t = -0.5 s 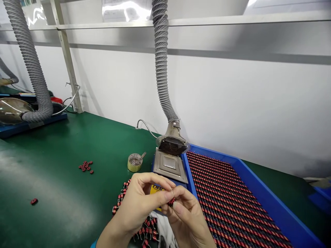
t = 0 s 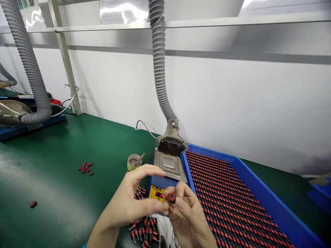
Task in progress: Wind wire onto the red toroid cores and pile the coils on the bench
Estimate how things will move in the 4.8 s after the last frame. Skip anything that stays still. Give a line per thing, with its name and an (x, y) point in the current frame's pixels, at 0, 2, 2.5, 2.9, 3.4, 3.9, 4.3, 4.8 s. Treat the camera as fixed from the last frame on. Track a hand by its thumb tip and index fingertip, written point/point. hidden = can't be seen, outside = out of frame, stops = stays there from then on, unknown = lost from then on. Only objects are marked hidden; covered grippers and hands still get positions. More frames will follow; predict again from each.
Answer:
red toroid coil: (172, 198) hidden (80, 181) hidden hidden hidden hidden hidden
red toroid coil: hidden (109, 226) (109, 226) (109, 226) (104, 210) (199, 209) (193, 212) (184, 209)
left hand: (166, 201)/(167, 178) (116, 204)/(115, 199) (88, 178)/(85, 175) (107, 206)/(107, 203) (111, 213)/(108, 214) (212, 216)/(201, 209) (204, 218)/(190, 208) (198, 222)/(183, 208)

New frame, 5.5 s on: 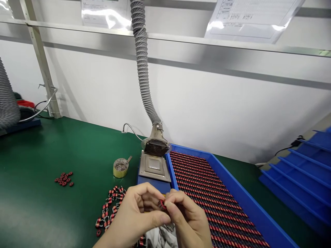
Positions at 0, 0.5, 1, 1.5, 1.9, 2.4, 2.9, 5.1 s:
left hand: (175, 222)/(164, 204) (163, 200)/(165, 202) (165, 201)/(164, 204) (164, 200)/(162, 204) (165, 200)/(162, 204) (164, 203)/(168, 202) (162, 207)/(161, 204) (165, 204)/(163, 207)

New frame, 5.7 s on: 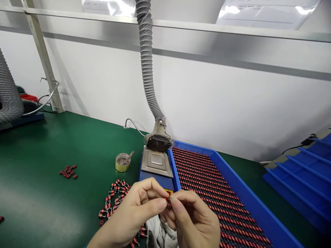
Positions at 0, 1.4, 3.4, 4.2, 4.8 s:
red toroid coil: (168, 203) (168, 207) (167, 203) (159, 202) (154, 202)
left hand: (168, 198)/(167, 199) (178, 218)/(168, 208) (175, 211)/(174, 201) (176, 214)/(169, 213) (158, 197)/(163, 208)
right hand: (173, 196)/(169, 203) (173, 203)/(166, 210) (178, 200)/(173, 215) (177, 210)/(172, 211) (175, 198)/(177, 193)

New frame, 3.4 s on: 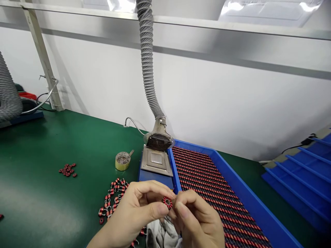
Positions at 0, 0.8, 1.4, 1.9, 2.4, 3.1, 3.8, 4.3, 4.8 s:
red toroid coil: (167, 203) (159, 202) (154, 201) (151, 201) hidden hidden (153, 203) (151, 198) hidden
left hand: (175, 211)/(175, 200) (177, 214)/(169, 212) (158, 197)/(163, 207) (155, 196)/(160, 206) (155, 196)/(162, 208) (154, 196)/(161, 207) (156, 194)/(164, 208) (154, 192)/(160, 203) (158, 192)/(166, 206)
right hand: (178, 200)/(174, 214) (178, 210)/(173, 211) (175, 197)/(177, 192) (169, 199)/(172, 194) (172, 192)/(168, 218) (178, 192)/(172, 219) (166, 198)/(165, 199) (164, 198)/(163, 194) (174, 192)/(170, 212)

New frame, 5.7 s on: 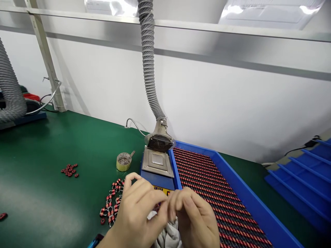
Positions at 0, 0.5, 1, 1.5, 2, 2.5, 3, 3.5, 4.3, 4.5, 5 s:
red toroid coil: hidden (155, 201) (153, 198) (154, 199) (154, 200) (155, 201) (156, 201) (157, 202) (157, 193) (154, 193) (163, 193)
left hand: (156, 194)/(164, 207) (160, 197)/(166, 210) (158, 193)/(164, 205) (159, 195)/(167, 204) (159, 194)/(167, 205) (161, 200)/(165, 209) (160, 198)/(168, 206) (163, 200)/(167, 213) (157, 183)/(160, 187) (154, 180)/(155, 187) (162, 203)/(172, 194)
right hand: (180, 193)/(171, 214) (167, 202)/(164, 202) (167, 196)/(168, 193) (175, 188)/(172, 214) (172, 192)/(169, 208) (166, 201)/(166, 202) (173, 192)/(171, 214) (171, 199)/(169, 205) (158, 194)/(159, 186) (158, 193)/(157, 186) (166, 192)/(164, 188)

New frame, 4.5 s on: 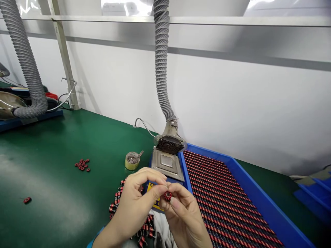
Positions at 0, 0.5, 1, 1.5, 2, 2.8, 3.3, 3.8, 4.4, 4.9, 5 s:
red toroid coil: (168, 196) (177, 198) (175, 200) (173, 203) (178, 199) (168, 196) (172, 198) (173, 202) (171, 199) stops
left hand: (167, 183)/(168, 190) (176, 208)/(187, 200) (176, 207)/(188, 201) (167, 186)/(169, 194) (177, 202)/(180, 198) (172, 183)/(178, 192) (171, 185)/(173, 192) (151, 172)/(154, 178) (165, 187)/(173, 200) (174, 192)/(175, 191) (173, 190)/(171, 190)
right hand: (172, 198)/(170, 190) (181, 198)/(178, 193) (180, 199)/(179, 196) (178, 205)/(176, 200) (183, 195)/(178, 188) (168, 197)/(182, 205) (174, 199)/(182, 202) (173, 201)/(178, 195) (170, 203)/(173, 197) (173, 195)/(175, 192) (172, 197)/(173, 193)

